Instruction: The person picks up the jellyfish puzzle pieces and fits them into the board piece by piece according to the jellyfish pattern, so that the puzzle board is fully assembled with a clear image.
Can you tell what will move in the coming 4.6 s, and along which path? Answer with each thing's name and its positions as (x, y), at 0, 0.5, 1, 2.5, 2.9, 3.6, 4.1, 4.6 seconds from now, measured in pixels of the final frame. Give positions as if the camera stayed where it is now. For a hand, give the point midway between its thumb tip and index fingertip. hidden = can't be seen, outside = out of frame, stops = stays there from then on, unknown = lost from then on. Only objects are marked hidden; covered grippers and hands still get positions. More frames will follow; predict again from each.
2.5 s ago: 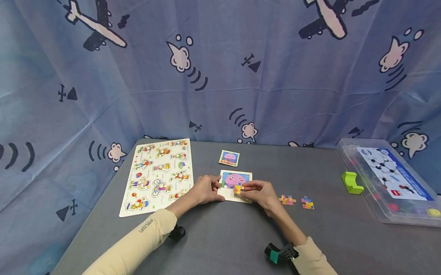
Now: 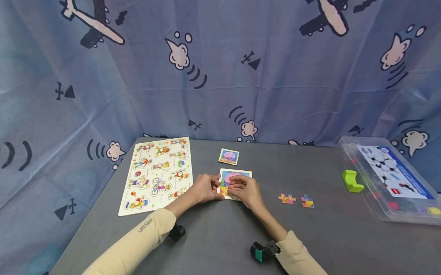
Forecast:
pink and orange edge puzzle piece: (287, 199) (287, 199) (287, 199) (284, 196) (279, 192) (265, 192) (254, 191) (243, 192)
right hand: (236, 185) (255, 185) (280, 184) (294, 194) (290, 191) (276, 190) (264, 189) (254, 189)

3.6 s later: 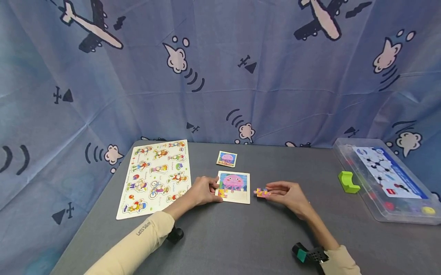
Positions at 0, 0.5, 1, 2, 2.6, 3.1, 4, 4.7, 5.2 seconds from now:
pink and orange edge puzzle piece: (263, 193) (252, 193) (241, 194) (232, 194) stops
right hand: (274, 191) (262, 191) (252, 191) (242, 192) (243, 192) (242, 189) (240, 191) (244, 187) (266, 182)

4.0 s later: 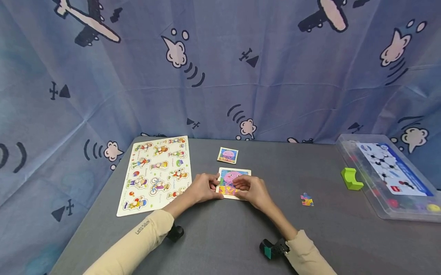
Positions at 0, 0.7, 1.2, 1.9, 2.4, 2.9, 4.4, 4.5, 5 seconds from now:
blue, purple and yellow corner puzzle piece: (307, 199) (307, 199) (307, 199) (307, 199) (307, 199) (307, 199) (295, 191) (293, 190) (282, 188)
right hand: (241, 188) (245, 184) (268, 180) (305, 181) (318, 193) (317, 199) (305, 191) (303, 190) (292, 187)

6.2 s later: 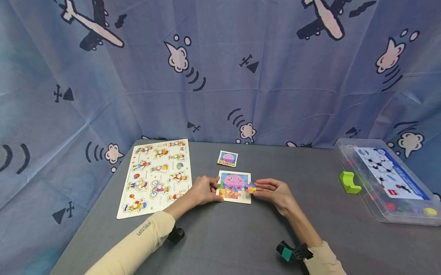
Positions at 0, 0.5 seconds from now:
right hand: (262, 188) (255, 192)

